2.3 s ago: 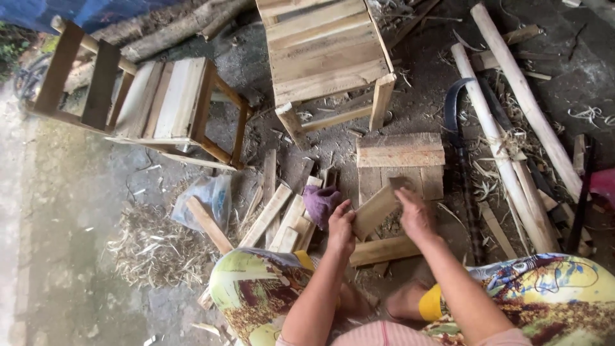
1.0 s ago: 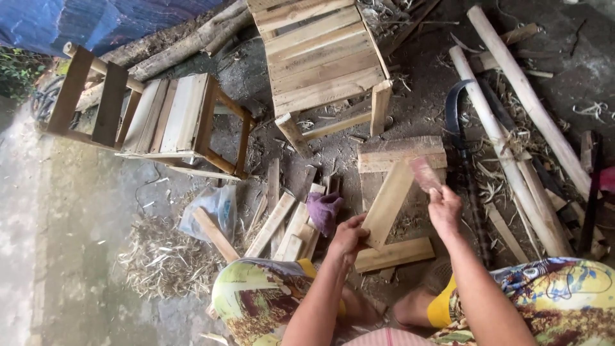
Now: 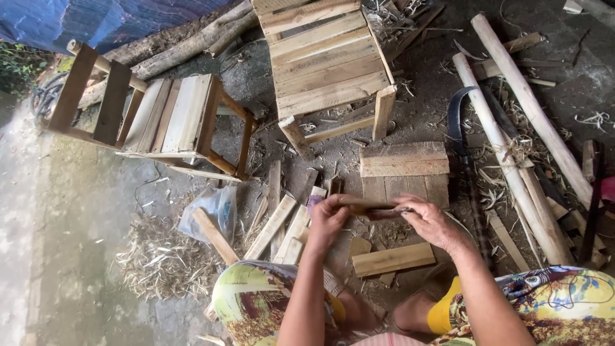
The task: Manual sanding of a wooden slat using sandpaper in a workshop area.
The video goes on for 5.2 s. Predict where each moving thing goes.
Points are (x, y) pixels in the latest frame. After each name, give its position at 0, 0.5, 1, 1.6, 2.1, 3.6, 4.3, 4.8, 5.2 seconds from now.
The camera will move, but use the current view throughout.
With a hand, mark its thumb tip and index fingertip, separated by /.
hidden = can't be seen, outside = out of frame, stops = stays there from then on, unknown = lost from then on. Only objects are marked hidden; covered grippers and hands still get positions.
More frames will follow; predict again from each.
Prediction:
pale wooden slat: (370, 205) (377, 197) (375, 203) (375, 203) (374, 204) (369, 206) (384, 204) (376, 207) (383, 200)
folded reddish sandpaper: (384, 212) (371, 191) (398, 185) (400, 190) (371, 199) (400, 199) (364, 212) (392, 191) (424, 188)
left hand: (351, 209)/(354, 201) (360, 207)/(361, 204) (359, 215)/(361, 210) (357, 217)/(354, 205) (354, 217)/(351, 206) (346, 216)/(341, 209) (351, 219)/(352, 215) stops
right hand: (406, 214)/(396, 212) (386, 207)/(374, 196) (404, 204)/(395, 191) (403, 213)/(392, 196) (387, 221)/(368, 203) (394, 228)/(377, 213) (382, 231)/(366, 221) (402, 212)/(388, 199) (431, 204)/(424, 192)

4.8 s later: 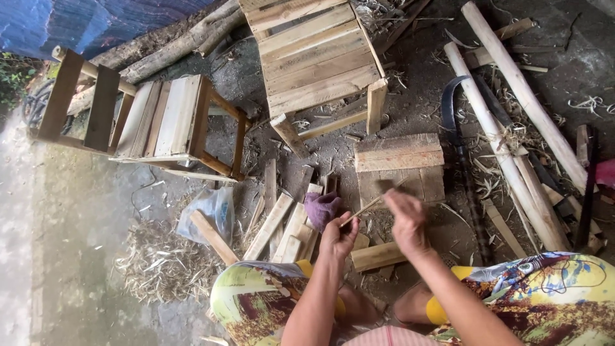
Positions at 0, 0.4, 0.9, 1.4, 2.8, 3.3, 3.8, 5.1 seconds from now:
folded reddish sandpaper: (385, 187) (417, 183) (399, 176) (397, 186) (392, 197) (397, 194) (388, 195) (403, 184)
left hand: (343, 219)/(347, 213) (345, 215)/(348, 212) (368, 215)/(364, 210) (351, 213)/(352, 211) (330, 203)/(342, 200) (329, 204)/(342, 201) (330, 204)/(340, 203) (359, 221)/(365, 208)
right hand: (396, 208)/(381, 196) (425, 198)/(418, 186) (403, 197)/(394, 186) (400, 209)/(386, 194) (398, 216)/(388, 202) (400, 211)/(391, 197) (396, 215)/(386, 203) (412, 204)/(403, 190)

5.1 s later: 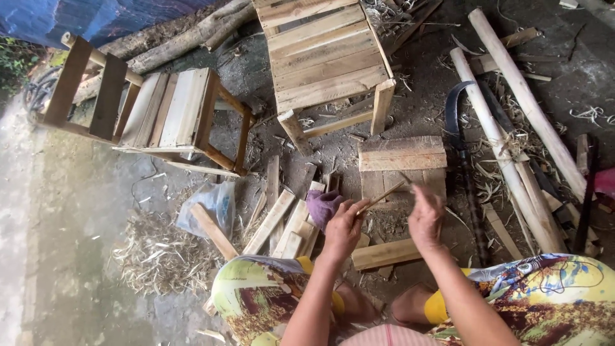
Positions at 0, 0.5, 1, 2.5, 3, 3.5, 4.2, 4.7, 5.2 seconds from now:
pale wooden slat: (379, 198) (364, 209) (365, 203) (270, 188) (236, 246) (222, 219) stops
tan wooden slat with dark grain: (389, 253) (389, 253) (389, 253) (389, 253) (389, 253) (389, 253) (389, 253) (402, 246) (396, 251)
folded reddish sandpaper: (407, 181) (387, 196) (370, 202) (389, 192) (383, 194) (386, 205) (386, 228) (390, 233) (395, 239)
left hand: (363, 215)/(369, 202) (352, 225)/(336, 182) (349, 213)/(338, 190) (236, 241)/(220, 222) (233, 274)/(233, 272) (235, 240)/(238, 238) (222, 232)/(208, 215) (376, 251)/(374, 239) (386, 268)/(373, 264)
right hand: (416, 200)/(407, 187) (400, 212)/(390, 198) (380, 225)/(368, 208) (405, 208)/(393, 195) (399, 203)/(391, 192) (400, 214)/(391, 202) (395, 252)/(388, 251) (395, 254)/(394, 245) (407, 251)/(399, 250)

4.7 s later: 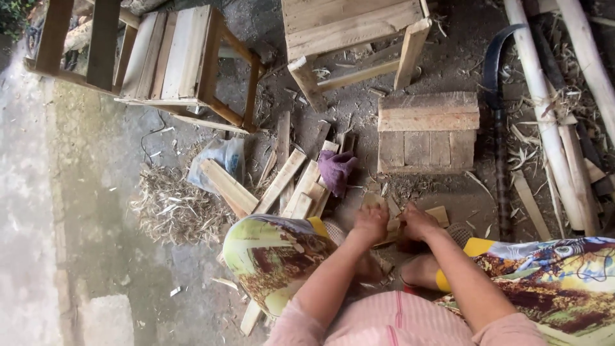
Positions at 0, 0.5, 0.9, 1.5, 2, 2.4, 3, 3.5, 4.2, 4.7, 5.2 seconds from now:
tan wooden slat with dark grain: (411, 223) (404, 228) (391, 176) (385, 169) (389, 159) (392, 164) (395, 162) (390, 171) (387, 176) stops
folded reddish sandpaper: (399, 210) (404, 215) (429, 164) (372, 170) (379, 174) (382, 179) (384, 176) (375, 176) (385, 171) (393, 156) (403, 148)
red sandpaper scrap with yellowish backing: (372, 200) (372, 200) (373, 204) (375, 209) (376, 213) (382, 215) (539, 161) (521, 170) stops
left hand: (383, 227)/(382, 215) (392, 244)/(379, 240) (382, 193)/(378, 194) (376, 175)/(374, 182) (382, 172)/(379, 181) (384, 176)/(381, 183) (379, 175)/(380, 183) (374, 175)/(377, 181) (356, 180)/(365, 182) stops
right hand: (402, 231)/(403, 222) (416, 228)/(407, 227) (445, 169)/(448, 156) (383, 192)/(373, 188) (374, 217)/(385, 214) (401, 214)/(397, 209) (505, 170)/(538, 170) (389, 205)/(375, 177) (394, 188)/(379, 176) (399, 171)/(386, 163) (402, 162)/(392, 154)

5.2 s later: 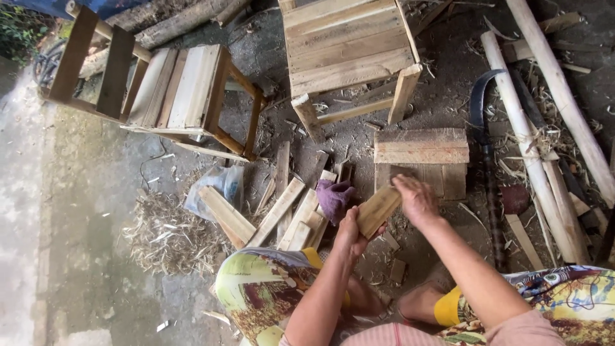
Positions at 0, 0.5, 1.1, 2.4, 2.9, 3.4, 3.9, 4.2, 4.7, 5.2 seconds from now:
tan wooden slat with dark grain: (383, 205) (391, 192) (407, 162) (378, 199) (378, 201) (380, 199) (376, 199) (371, 198) (370, 199) (366, 201)
folded reddish sandpaper: (401, 175) (477, 175) (457, 179) (376, 186) (401, 176) (414, 175) (401, 187) (369, 188) (371, 193) (374, 178)
left hand: (357, 205)/(367, 204) (367, 199)/(367, 197) (384, 168)/(384, 167) (366, 217)/(368, 210) (370, 219)/(371, 210) (369, 216)/(372, 208) (365, 207)/(362, 194) (345, 195)/(360, 203) (343, 192)/(356, 193) (344, 193)/(355, 195)
right hand: (400, 188)/(390, 180) (490, 177)/(496, 178) (474, 177)/(484, 182) (391, 205)/(375, 194) (404, 195)/(393, 185) (416, 191)/(407, 179) (402, 210)/(394, 194) (382, 213)/(367, 200) (383, 220)/(370, 205) (382, 206)/(370, 190)

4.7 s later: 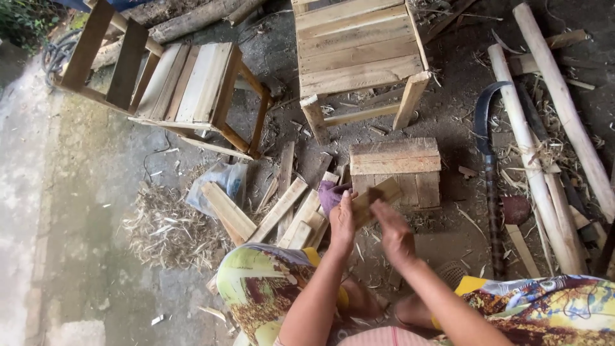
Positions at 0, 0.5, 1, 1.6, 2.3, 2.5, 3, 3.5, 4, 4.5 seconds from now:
tan wooden slat with dark grain: (374, 201) (370, 203) (375, 198) (373, 199) (383, 202) (386, 197) (372, 189) (408, 172) (389, 181) (377, 190)
folded reddish sandpaper: (375, 196) (378, 182) (368, 189) (391, 179) (402, 194) (382, 185) (395, 211) (430, 194) (417, 200) (401, 182)
left hand: (347, 193)/(360, 195) (349, 194)/(359, 197) (349, 189)/(359, 191) (355, 193)/(360, 205) (365, 198)/(363, 210) (371, 201)/(368, 211) (348, 195)/(355, 208) (387, 209)/(390, 207) (378, 194)/(344, 163) (374, 195)/(368, 191)
right hand: (385, 223)/(373, 207) (385, 210)/(374, 193) (379, 210)/(365, 194) (393, 205)/(383, 187) (407, 214)/(397, 196) (394, 211)/(380, 193) (405, 229)/(399, 213) (428, 194)/(426, 183) (403, 203)/(404, 190) (411, 197)/(404, 183)

